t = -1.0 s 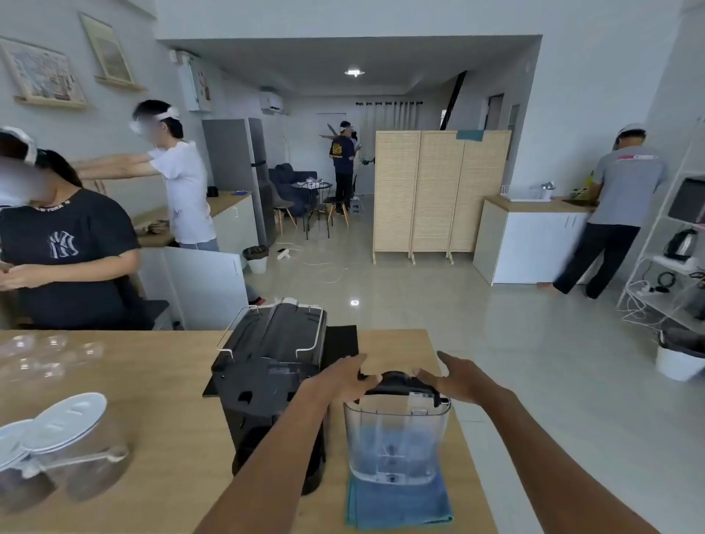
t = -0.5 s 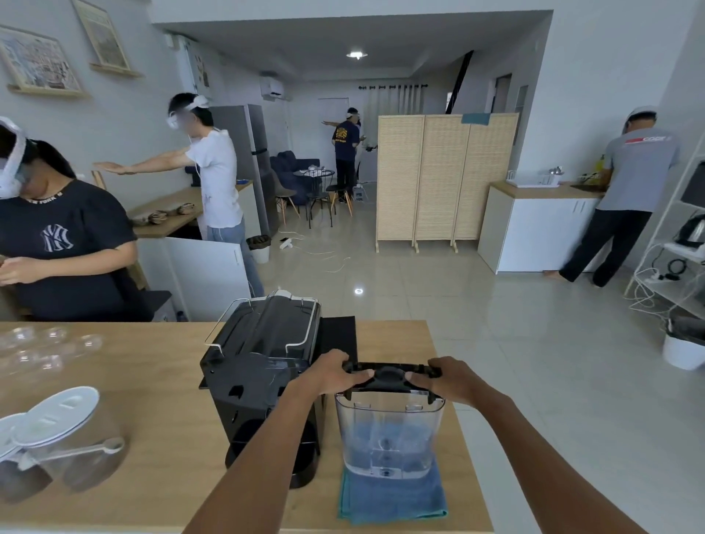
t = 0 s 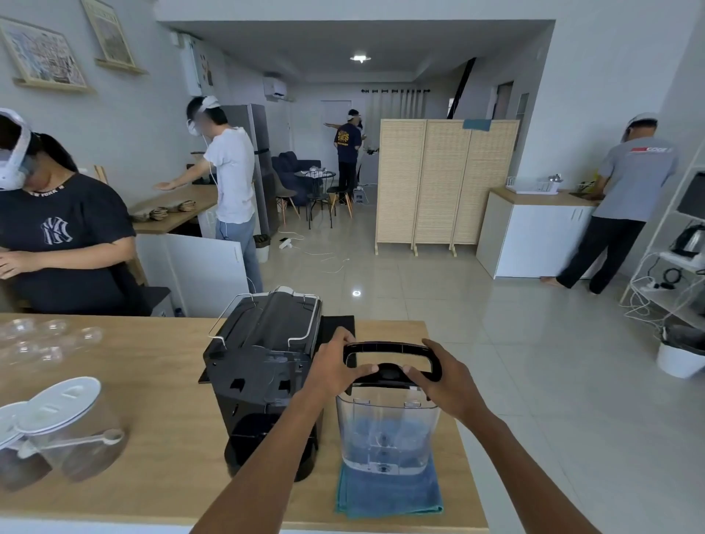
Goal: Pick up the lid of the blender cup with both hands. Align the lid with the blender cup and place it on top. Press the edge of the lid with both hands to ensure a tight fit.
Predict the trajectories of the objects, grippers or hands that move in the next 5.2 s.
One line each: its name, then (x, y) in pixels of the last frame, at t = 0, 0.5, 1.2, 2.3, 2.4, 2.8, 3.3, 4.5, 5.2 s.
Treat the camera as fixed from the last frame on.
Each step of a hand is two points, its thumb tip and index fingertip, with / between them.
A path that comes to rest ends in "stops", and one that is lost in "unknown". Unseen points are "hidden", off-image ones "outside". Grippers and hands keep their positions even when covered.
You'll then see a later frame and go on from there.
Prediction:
clear water tank with black hinged lid: (388, 418) (386, 419) (389, 422) (358, 420) (336, 419) (261, 403) (247, 392) (257, 407) (287, 413)
left hand: (377, 370)/(354, 347) (380, 389)/(361, 346) (373, 391)/(355, 357) (332, 416)/(306, 360) (308, 414)/(280, 357) (232, 398)/(203, 342) (222, 382)/(196, 330) (218, 394)/(193, 353) (220, 486)/(216, 445)
right hand: (402, 368)/(421, 342) (411, 381)/(427, 345) (417, 399)/(430, 363) (383, 419)/(401, 358) (360, 418)/(381, 355) (275, 403)/(318, 341) (258, 386)/(296, 333) (271, 397)/(312, 352) (296, 482)/(338, 445)

